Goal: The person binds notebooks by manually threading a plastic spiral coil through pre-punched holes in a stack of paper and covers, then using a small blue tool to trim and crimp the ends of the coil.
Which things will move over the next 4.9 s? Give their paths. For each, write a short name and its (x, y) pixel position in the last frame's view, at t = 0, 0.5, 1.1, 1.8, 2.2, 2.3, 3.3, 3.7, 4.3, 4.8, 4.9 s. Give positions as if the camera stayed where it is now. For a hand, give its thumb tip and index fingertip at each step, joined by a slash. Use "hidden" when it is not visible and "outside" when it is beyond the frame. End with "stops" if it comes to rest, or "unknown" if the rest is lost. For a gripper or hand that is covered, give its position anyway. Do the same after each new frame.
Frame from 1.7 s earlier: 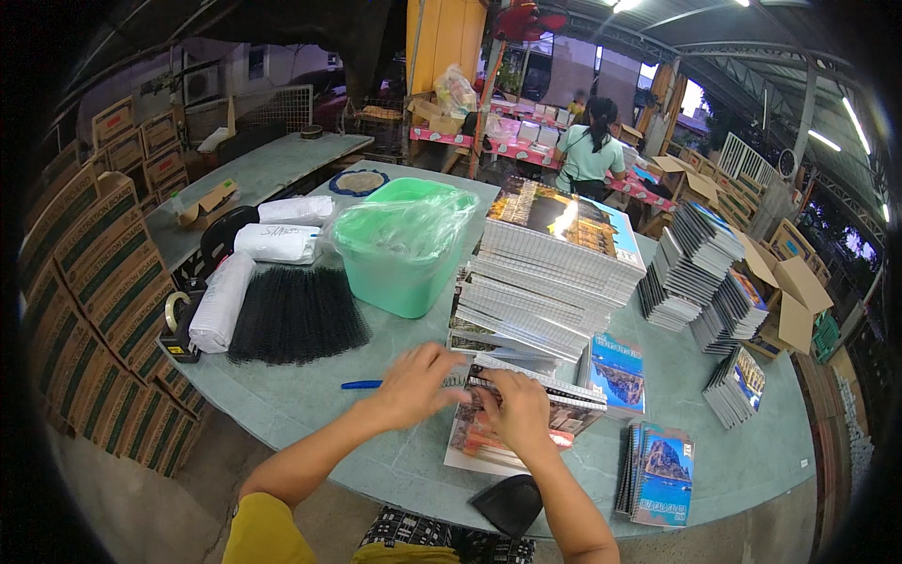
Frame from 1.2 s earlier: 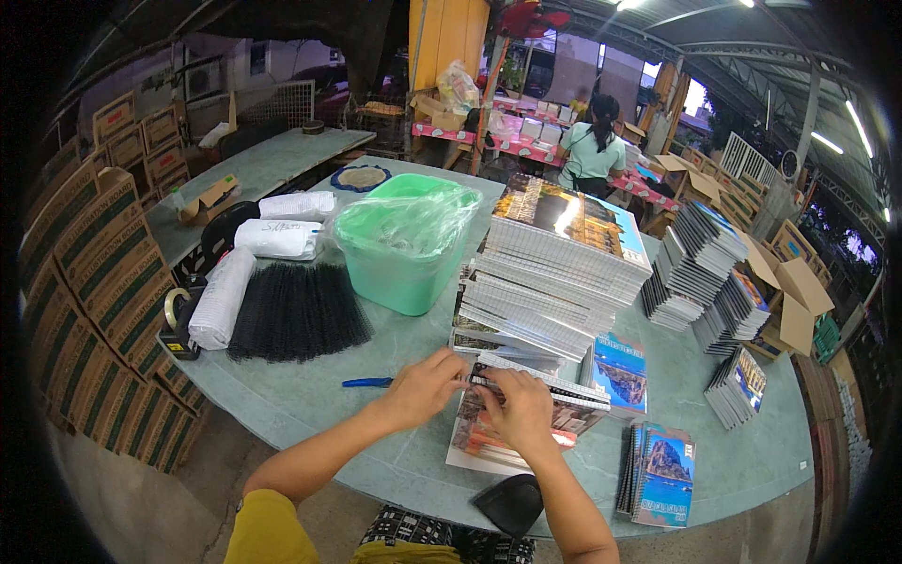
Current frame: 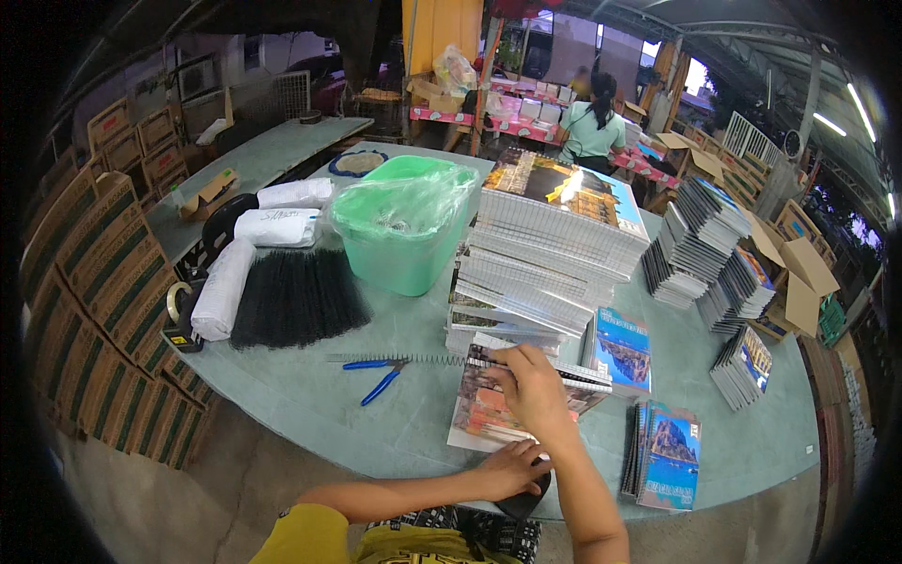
blue-handled cutting pliers: (381, 372) (381, 372) (381, 372) (381, 372) (381, 372) (381, 372) (381, 372) (381, 372) (379, 371) (433, 385) (435, 386)
black rubber pad: (523, 492) (460, 403) (483, 401) (512, 406) (513, 376) (528, 384) (518, 476) (509, 474) stops
notebook with blue coastal cover: (543, 385) (512, 387) (523, 386) (535, 396) (549, 398) (549, 399) (524, 393) (509, 380) (528, 402) (539, 387) (539, 387)
black spiral coil: (409, 360) (435, 357) (453, 351) (473, 358) (559, 384) (508, 363) (515, 381) (508, 369) (518, 389) (539, 368) (539, 369)
left hand: (542, 485)/(559, 456) (448, 392)/(459, 376) (470, 380)/(480, 361) (505, 389)/(517, 378) (514, 369)/(523, 352) (518, 370)/(527, 354) (540, 445)/(557, 430) (579, 419)/(587, 408) (365, 390)/(374, 361) (444, 393)/(447, 388) (444, 394)/(447, 389)
right hand: (496, 372)/(497, 358) (524, 380)/(529, 376) (533, 388)/(535, 382) (565, 400)/(566, 394) (568, 397)/(567, 393) (569, 396)/(568, 392) (569, 406)/(568, 392) (569, 415)/(568, 401) (475, 395)/(476, 375) (472, 363)/(455, 341) (471, 366)/(453, 346)

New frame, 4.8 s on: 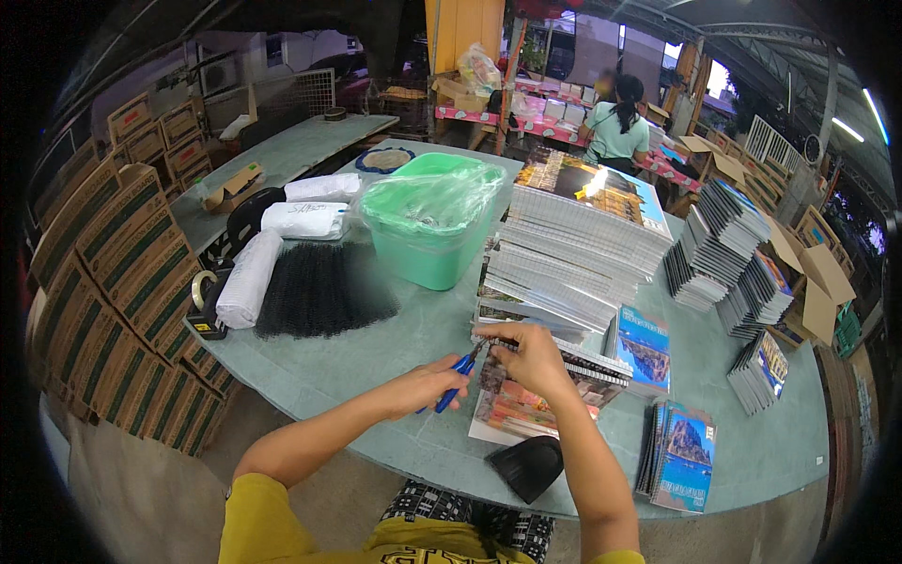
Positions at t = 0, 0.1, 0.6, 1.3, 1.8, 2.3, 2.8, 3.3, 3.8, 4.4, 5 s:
blue-handled cutting pliers: (457, 375) (459, 376) (459, 368) (460, 385) (450, 337) (407, 158) (413, 353) (394, 361) stops
notebook with blue coastal cover: (561, 378) (561, 379) (564, 382) (564, 388) (563, 389) (549, 378) (643, 360) (678, 466) (683, 452) stops
notebook with blue coastal cover: hidden hidden hidden hidden hidden hidden (550, 375) (550, 375) (550, 375) (562, 388) (570, 378)
black spiral coil: (561, 360) (561, 360) (564, 368) (566, 379) (567, 379) (557, 375) (652, 313) (651, 461) (657, 446) stops
black spiral coil: hidden hidden hidden hidden hidden hidden hidden hidden hidden (349, 336) (484, 354)
left hand: (467, 382)/(470, 378) (467, 382)/(470, 379) (465, 387)/(458, 385) (470, 377)/(485, 391) (463, 357)/(455, 357) (425, 177)/(420, 170) (404, 362)/(393, 343) (290, 301)/(276, 296) (279, 275)/(272, 277) (368, 271)/(379, 277) (488, 357)/(479, 363)
right hand: (496, 353)/(481, 330) (495, 356)/(478, 336) (500, 362)/(475, 347) (498, 352)/(506, 344) (497, 360)/(502, 347) (537, 394)/(541, 381) (678, 381)/(686, 369) (705, 488)/(704, 487) (707, 443)/(719, 434) (515, 403)/(509, 384) (503, 364)/(507, 349)

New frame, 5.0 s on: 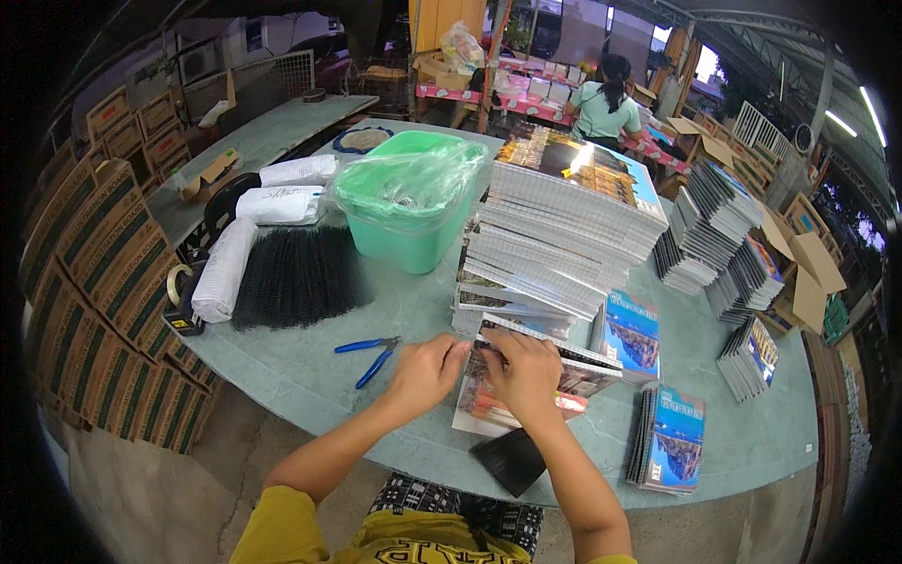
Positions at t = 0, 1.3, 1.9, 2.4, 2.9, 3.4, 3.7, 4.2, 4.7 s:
black rubber pad: (510, 460) (510, 460) (510, 460) (505, 419) (471, 396) (489, 401) (497, 403) (513, 365) (540, 381)
notebook with blue coastal cover: (557, 368) (560, 366) (560, 368) (534, 368) (522, 366) (531, 367) (533, 367) (539, 368) (556, 373)
black spiral coil: (465, 344) (445, 334) (465, 332) (442, 330) (448, 343) (477, 343) (471, 334) (514, 329) (485, 323)
left hand: (469, 347)/(460, 354) (449, 341)/(444, 333) (463, 353)/(459, 329) (500, 418)/(494, 381) (467, 387)/(468, 367) (486, 391)/(500, 373) (493, 375)/(498, 357) (502, 352)/(508, 331) (533, 363)/(539, 345)
right hand: (485, 354)/(490, 338) (477, 350)/(487, 341) (488, 347)/(489, 331) (544, 372)/(551, 358) (532, 371)/(537, 365) (536, 370)/(538, 362) (547, 376)/(552, 363) (575, 378)/(575, 371) (577, 377)/(576, 371)

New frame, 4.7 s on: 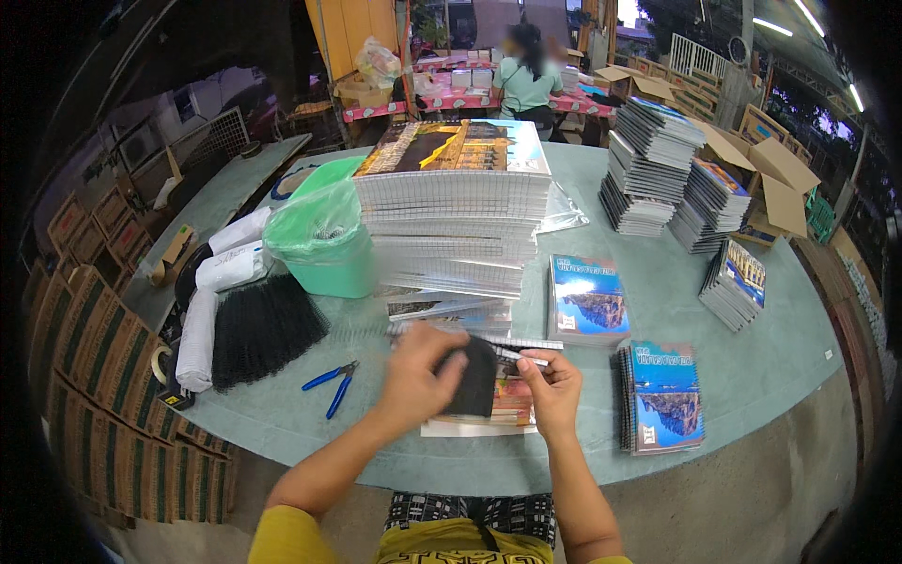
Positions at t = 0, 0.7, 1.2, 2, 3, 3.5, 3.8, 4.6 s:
blue-handled cutting pliers: (335, 382) (335, 382) (335, 382) (335, 382) (338, 381) (363, 381) (364, 370) (368, 381)
black rubber pad: (471, 376) (485, 349) (491, 463) stops
notebook with blue coastal cover: (502, 362) (528, 368) (491, 372) (456, 356) (461, 358) (470, 356) (474, 354) (474, 364)
black spiral coil: (402, 333) (389, 354) (459, 362) (450, 346) (459, 343) (465, 341) (472, 343) (477, 359)
left hand: (463, 360)/(462, 341) (486, 347)/(488, 322) (484, 384)/(482, 356) (543, 384)/(546, 365) (334, 409)/(328, 379) (381, 390)/(388, 380) (383, 386)/(387, 372) (385, 396)/(388, 379)
right hand: (522, 361)/(522, 355) (547, 347)/(514, 351) (517, 377)/(520, 356) (533, 372)/(525, 368) (533, 368)/(536, 350) (396, 347)/(379, 328) (409, 347)/(379, 334) (404, 359)/(402, 344)

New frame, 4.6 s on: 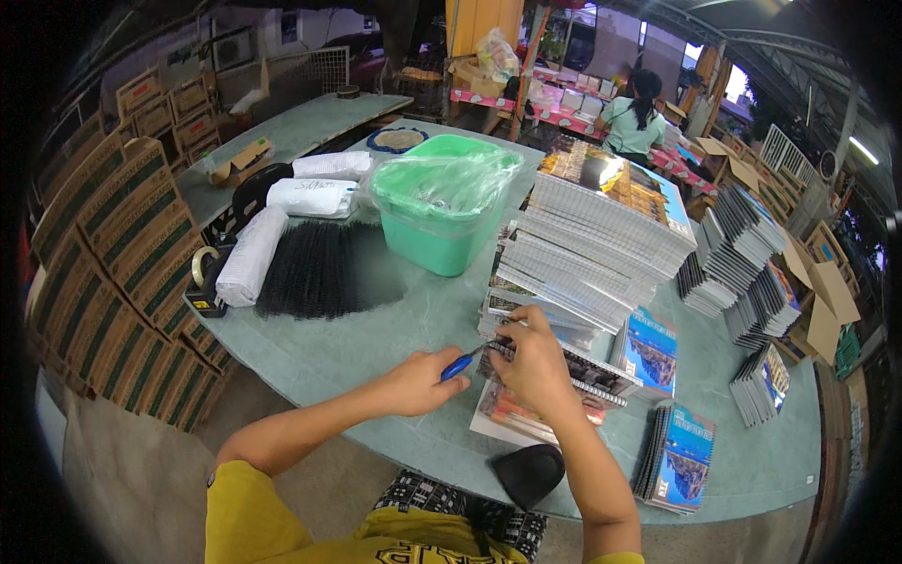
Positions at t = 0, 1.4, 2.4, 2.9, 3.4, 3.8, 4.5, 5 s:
blue-handled cutting pliers: (461, 362) (402, 310) (400, 347) (404, 346) (393, 351) stops
notebook with blue coastal cover: (569, 378) (548, 387) (686, 463) stops
small batch of unbound notebooks: (650, 354) (650, 354) (654, 348) (673, 307) (675, 369) (610, 380) (567, 375) (566, 378)
black spiral coil: (569, 374) (545, 386) (662, 455) stops
left hand: (460, 380)/(462, 364) (411, 319)/(403, 300) (402, 356)/(392, 335) (405, 353)/(396, 333) (583, 368)/(595, 343) (562, 370)/(578, 347) (507, 342)/(516, 345) (336, 278)/(318, 288)
right hand: (497, 352)/(499, 337) (531, 389)/(533, 371) (615, 376)/(611, 349) (676, 345)/(678, 321) (664, 467)/(699, 429) (612, 418)/(659, 393) (629, 373)/(624, 382) (646, 368)/(626, 371)

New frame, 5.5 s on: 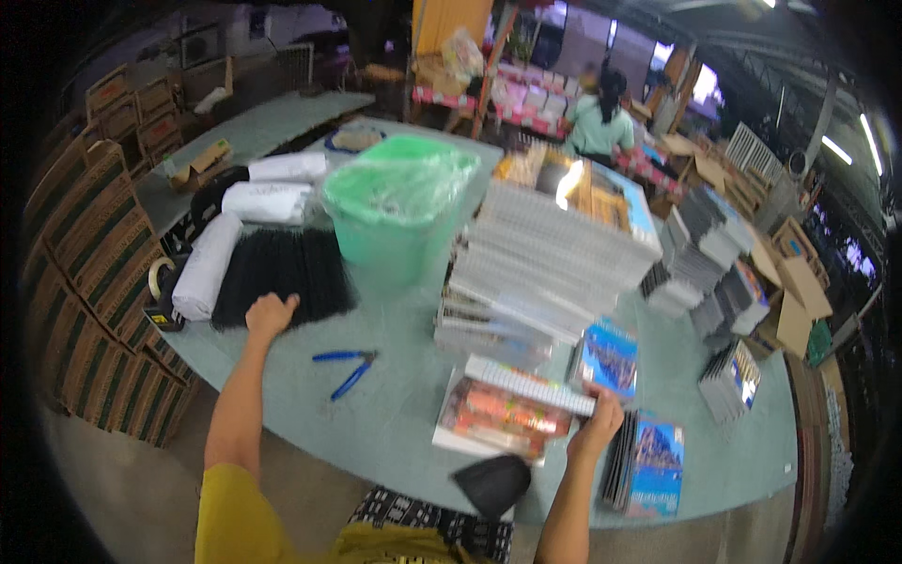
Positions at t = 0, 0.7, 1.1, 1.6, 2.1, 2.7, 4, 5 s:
small batch of unbound notebooks: (524, 392) (559, 376) stops
notebook with brown photo cover: hidden hidden (542, 416) (546, 413) (555, 398) stops
black spiral coil: hidden hidden hidden hidden hidden (381, 401) (446, 360) (405, 358)
left hand: (295, 299)/(272, 299) (293, 301)/(282, 316) (305, 304)/(286, 308) (282, 295)/(274, 310) (257, 278)/(249, 284) (398, 338)/(403, 320) (429, 371)/(426, 356) (512, 485)/(521, 452)
right hand: (607, 391)/(587, 388) (534, 388)/(547, 366) (484, 418)/(474, 395) (483, 420)/(469, 408) (459, 370)/(484, 370) (478, 367)/(483, 357) (471, 370)/(483, 363) (484, 384)/(491, 369)

